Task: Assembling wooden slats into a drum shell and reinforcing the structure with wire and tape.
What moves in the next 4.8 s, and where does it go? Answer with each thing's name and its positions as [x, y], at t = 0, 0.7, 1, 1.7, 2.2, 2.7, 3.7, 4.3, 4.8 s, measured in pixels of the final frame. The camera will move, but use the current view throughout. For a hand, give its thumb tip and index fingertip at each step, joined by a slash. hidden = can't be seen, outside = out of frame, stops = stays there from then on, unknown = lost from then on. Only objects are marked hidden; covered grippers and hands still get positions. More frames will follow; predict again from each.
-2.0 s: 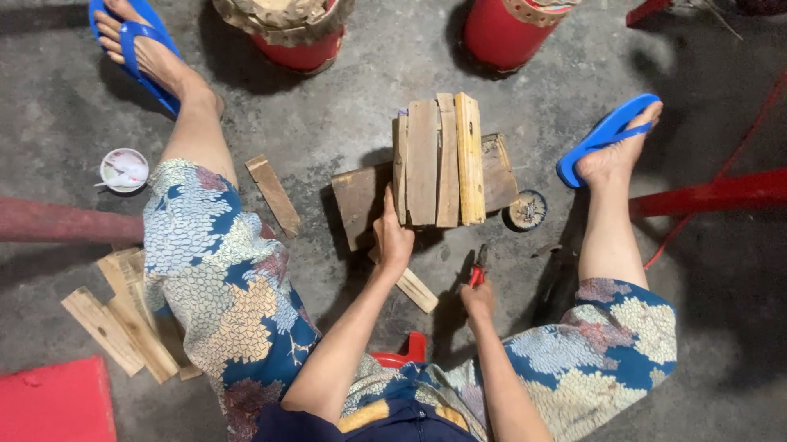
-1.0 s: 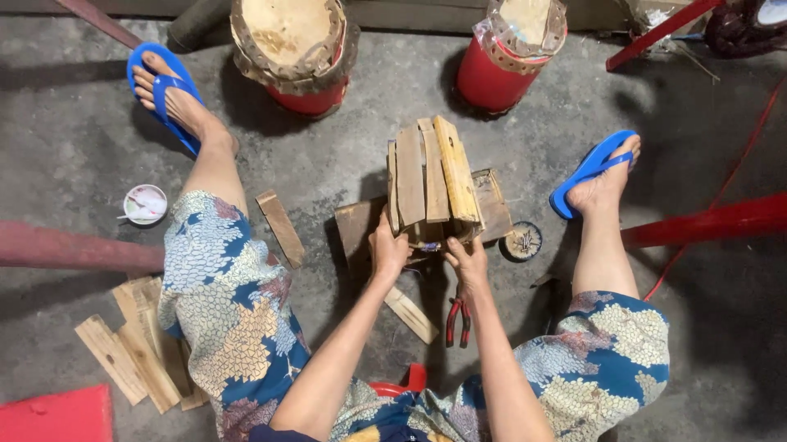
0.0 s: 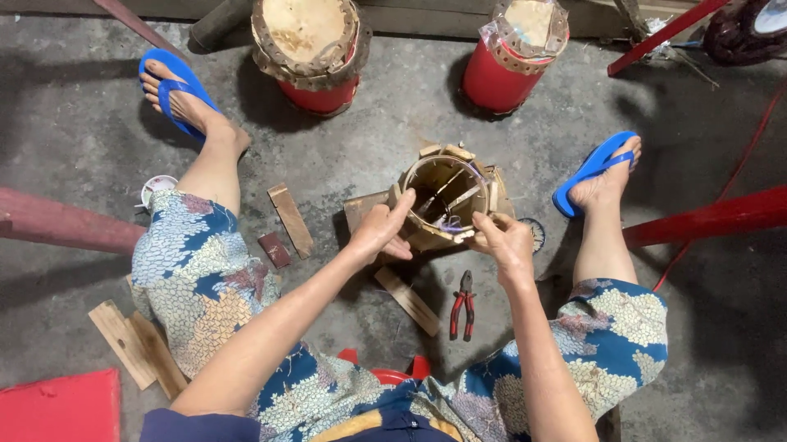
wooden slat drum shell: [446, 196] [441, 202] [438, 200] [437, 202] [436, 197] [432, 201] [420, 225] [425, 187] [416, 177]
left hand: [413, 194]/[395, 221] [373, 187]/[374, 176] [462, 271]/[445, 215] [450, 251]/[448, 215] [450, 250]/[391, 206] [435, 240]/[395, 247] [399, 266]/[398, 262] [418, 251]/[404, 234] [404, 243]/[397, 235]
right hand: [475, 213]/[482, 219] [520, 228]/[510, 219] [512, 226]/[509, 214] [497, 210]/[479, 195] [475, 185]/[496, 180] [455, 207]/[480, 188] [451, 253]/[490, 221] [444, 243]/[459, 225] [435, 233]/[461, 200]

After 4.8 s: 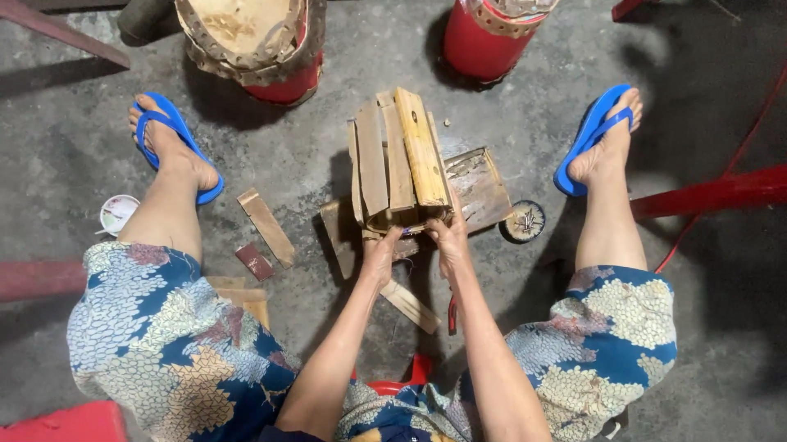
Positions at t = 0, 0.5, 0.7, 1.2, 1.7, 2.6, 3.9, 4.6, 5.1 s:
red-handled pliers: [453, 312] [453, 312] [453, 312] [453, 312] [453, 312] [453, 312] [450, 285] [408, 262] [408, 258]
right hand: [426, 224]/[450, 185] [426, 222]/[450, 182] [429, 226]/[449, 194] [414, 244]/[418, 235] [416, 243]/[418, 238] [419, 244]/[425, 240] [441, 303]/[474, 298] [411, 282]/[433, 259] [409, 271]/[430, 250]

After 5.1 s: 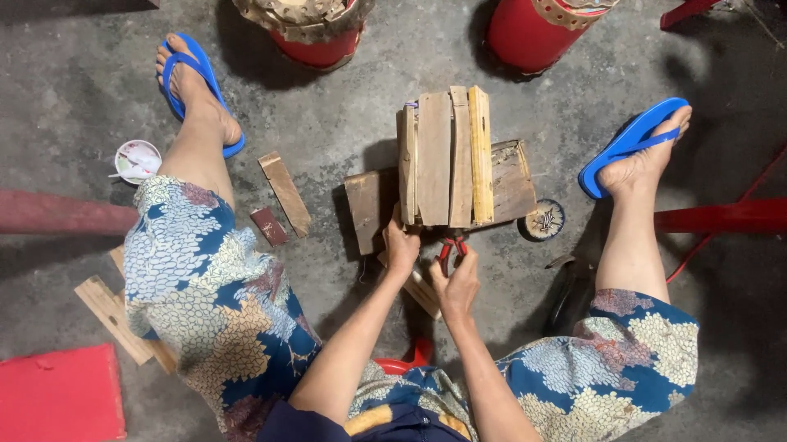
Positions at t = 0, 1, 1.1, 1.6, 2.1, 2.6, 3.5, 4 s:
wooden slat drum shell: [446, 157] [445, 160] [446, 157] [443, 158] [449, 147] [455, 155] [456, 184] [457, 193]
red-handled pliers: [453, 248] [447, 251] [461, 252] [471, 278] [478, 318] stops
left hand: [418, 225]/[404, 207] [419, 224]/[405, 207] [417, 221]/[404, 204] [420, 218]/[401, 196] [421, 219]/[422, 214] [439, 211]/[429, 203] [431, 209]/[426, 229] [383, 170]/[395, 144]
right hand: [436, 261]/[461, 243] [434, 264]/[453, 253] [442, 268]/[460, 261] [454, 275]/[496, 270] [472, 209]/[488, 200] [488, 206]/[506, 188] [507, 192]/[515, 183] [532, 191]/[514, 175]

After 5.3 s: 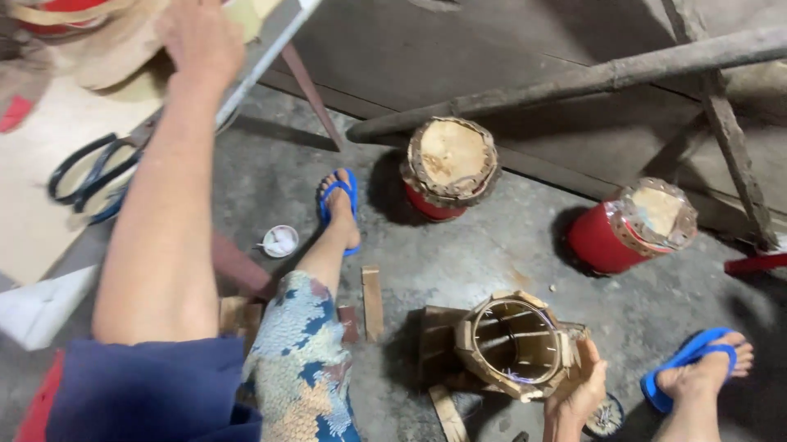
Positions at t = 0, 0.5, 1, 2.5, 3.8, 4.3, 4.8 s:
wooden slat drum shell: [514, 346] [524, 330] stops
roll of clear tape: [246, 17] [428, 181] [502, 398] [505, 371] [516, 404] [531, 426] [535, 431]
left hand: [227, 25]/[218, 4] [399, 196]/[402, 183] [479, 400]/[496, 374] [492, 368]/[504, 350] [517, 413]/[532, 402] outside/[544, 433] outside
right hand: [605, 363]/[587, 341] [635, 373]/[635, 354] [531, 407]/[534, 362] outside [493, 441]/[494, 430] [496, 435]/[507, 436] outside/[559, 430]

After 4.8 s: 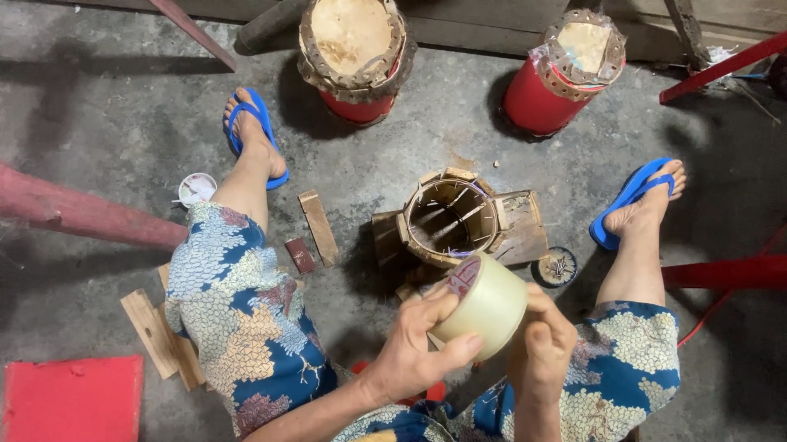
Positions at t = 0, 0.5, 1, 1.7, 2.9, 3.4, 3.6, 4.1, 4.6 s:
roll of clear tape: [478, 307] [463, 323] [471, 279] [478, 283] [482, 286] [483, 273] [478, 278] [465, 282] [465, 281]
left hand: [472, 345]/[480, 327] [457, 336]/[464, 306] [461, 311]/[471, 279] [469, 318]/[476, 295] [455, 309]/[479, 300] [473, 319]/[485, 289] [474, 320]/[482, 283] [471, 319]/[489, 289] [476, 320]/[494, 292]
right hand: [538, 328]/[506, 301] [485, 343]/[490, 316] [458, 325]/[468, 311] [462, 327]/[469, 322] [457, 327]/[472, 308] [486, 322]/[502, 297] [501, 318]/[544, 263] [507, 319]/[510, 255] [496, 316]/[511, 265]

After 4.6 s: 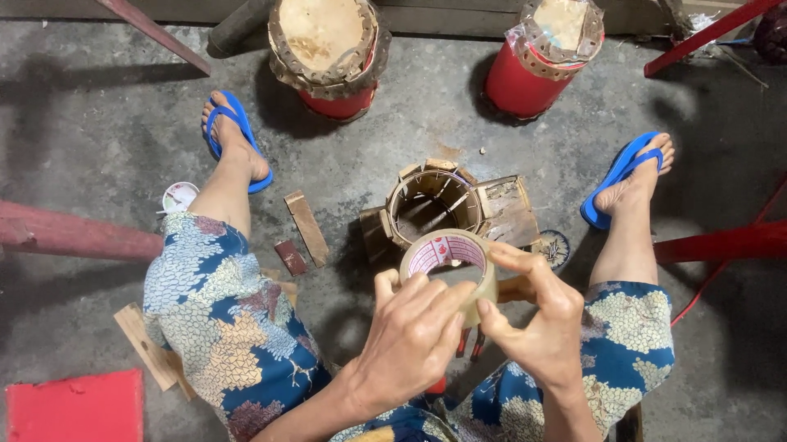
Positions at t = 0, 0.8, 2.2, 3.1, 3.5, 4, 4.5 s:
roll of clear tape: [448, 275] [447, 277] [469, 290] stops
left hand: [459, 314]/[476, 284] [456, 313]/[468, 281] [456, 315]/[462, 309] [464, 322]/[481, 290] [469, 326]/[487, 306] [471, 325]/[486, 301] [474, 326]/[481, 310]

